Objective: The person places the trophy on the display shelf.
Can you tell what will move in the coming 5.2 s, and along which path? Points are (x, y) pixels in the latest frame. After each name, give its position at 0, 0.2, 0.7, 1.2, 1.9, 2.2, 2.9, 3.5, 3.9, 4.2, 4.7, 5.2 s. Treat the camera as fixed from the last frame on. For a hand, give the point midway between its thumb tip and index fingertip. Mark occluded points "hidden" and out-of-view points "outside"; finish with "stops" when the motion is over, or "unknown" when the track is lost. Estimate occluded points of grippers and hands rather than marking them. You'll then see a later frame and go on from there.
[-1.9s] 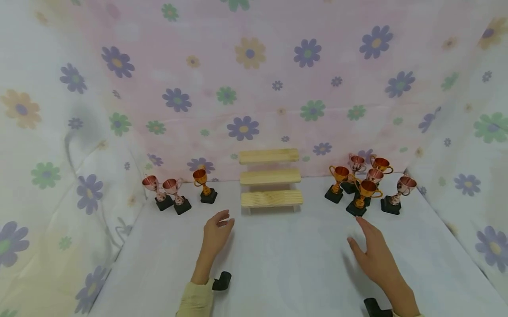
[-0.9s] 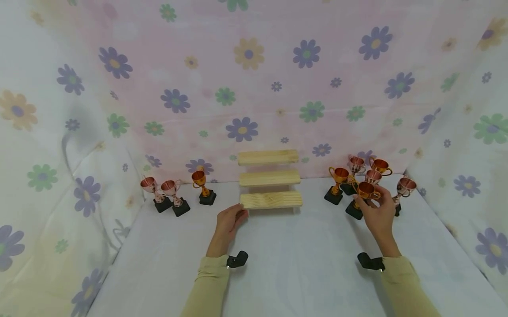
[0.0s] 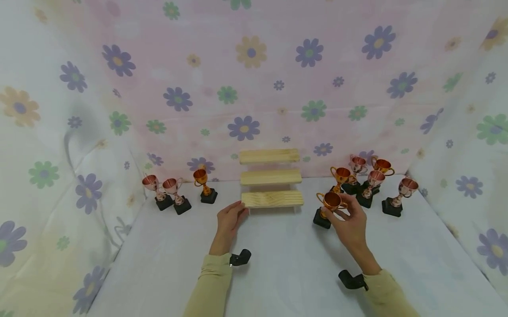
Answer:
gold trophy with black base: (327, 210) (311, 206) (278, 185) (258, 144) (249, 140) stops
gold trophy with black base: (339, 184) (339, 184) (339, 184) (339, 184) (339, 184) (339, 184) (339, 184) (339, 184) (339, 184) (335, 186) (332, 187) (325, 195)
right hand: (325, 201) (309, 198) (276, 176) (253, 134) (242, 128) (241, 128) (257, 143) (324, 155) (335, 169) (334, 175) (329, 181) (321, 188)

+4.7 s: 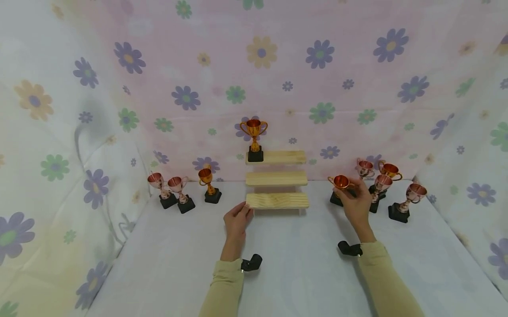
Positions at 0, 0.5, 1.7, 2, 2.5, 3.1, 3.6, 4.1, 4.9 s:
gold trophy with black base: (339, 190) (332, 198) (286, 143) (278, 140) stops
right hand: (336, 184) (328, 192) (284, 130) (275, 127) (271, 127) (271, 133) (296, 151) (319, 181) (391, 224)

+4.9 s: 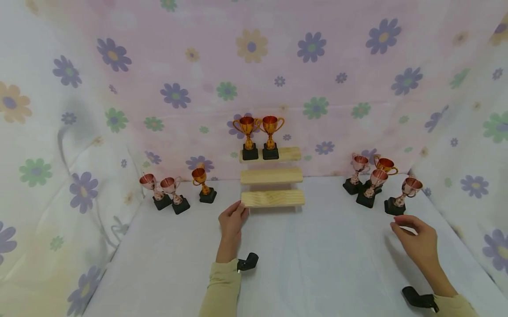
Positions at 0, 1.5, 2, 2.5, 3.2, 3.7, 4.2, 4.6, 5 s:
rose-gold trophy with black base: (402, 196) (405, 199) (387, 212) (334, 221) (307, 200) (300, 155) (295, 138) stops
right hand: (387, 219) (403, 186) (385, 203) (331, 215) (306, 189) (302, 142) (295, 123) (291, 122) (290, 122)

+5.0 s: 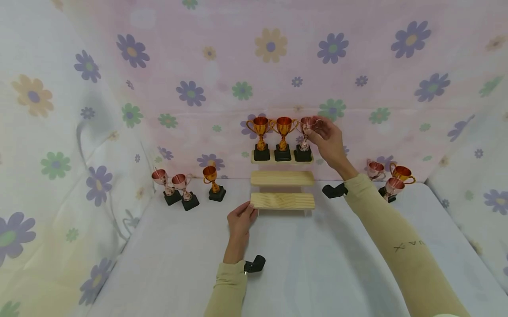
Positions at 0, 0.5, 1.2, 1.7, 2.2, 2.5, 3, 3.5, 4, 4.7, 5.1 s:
rose-gold trophy with black base: (391, 192) (391, 192) (391, 192) (391, 192) (387, 197) (387, 199) (371, 206) (347, 208) (327, 207) (289, 182) (269, 166)
right hand: (305, 125) (315, 137) (402, 161) (394, 182) (390, 182) (386, 185) (370, 195) (348, 197) (328, 195) (289, 170) (269, 154)

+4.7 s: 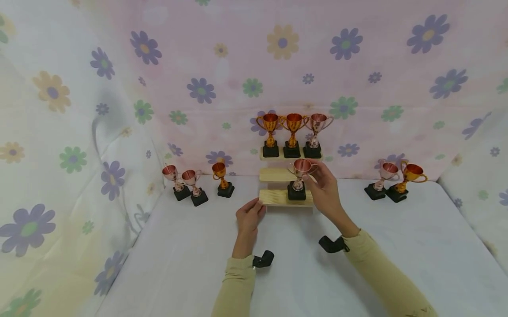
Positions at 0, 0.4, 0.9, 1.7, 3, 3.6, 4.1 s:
rose-gold trophy with black base: (299, 180) (279, 163) (272, 158) stops
rose-gold trophy with black base: (381, 181) (381, 181) (381, 181) (381, 181) (381, 181) (379, 180) (366, 183)
right hand: (299, 168) (279, 151) (269, 144) (282, 156) (385, 175) (377, 167) (362, 172)

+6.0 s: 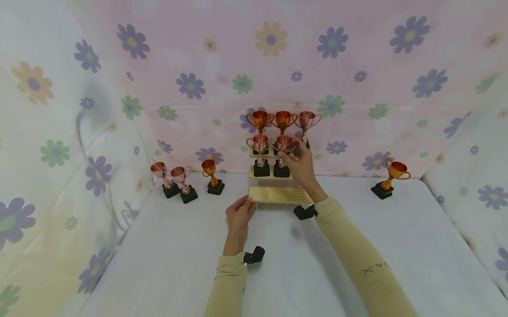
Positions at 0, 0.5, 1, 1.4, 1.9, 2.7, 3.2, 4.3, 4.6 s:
gold trophy with black base: (390, 180) (390, 180) (390, 180) (390, 180) (390, 181) (387, 179) (375, 180) (314, 160) (308, 158)
right hand: (277, 147) (340, 160) (406, 188) (394, 182) (389, 173) (385, 166) (371, 168) (311, 147) (304, 145)

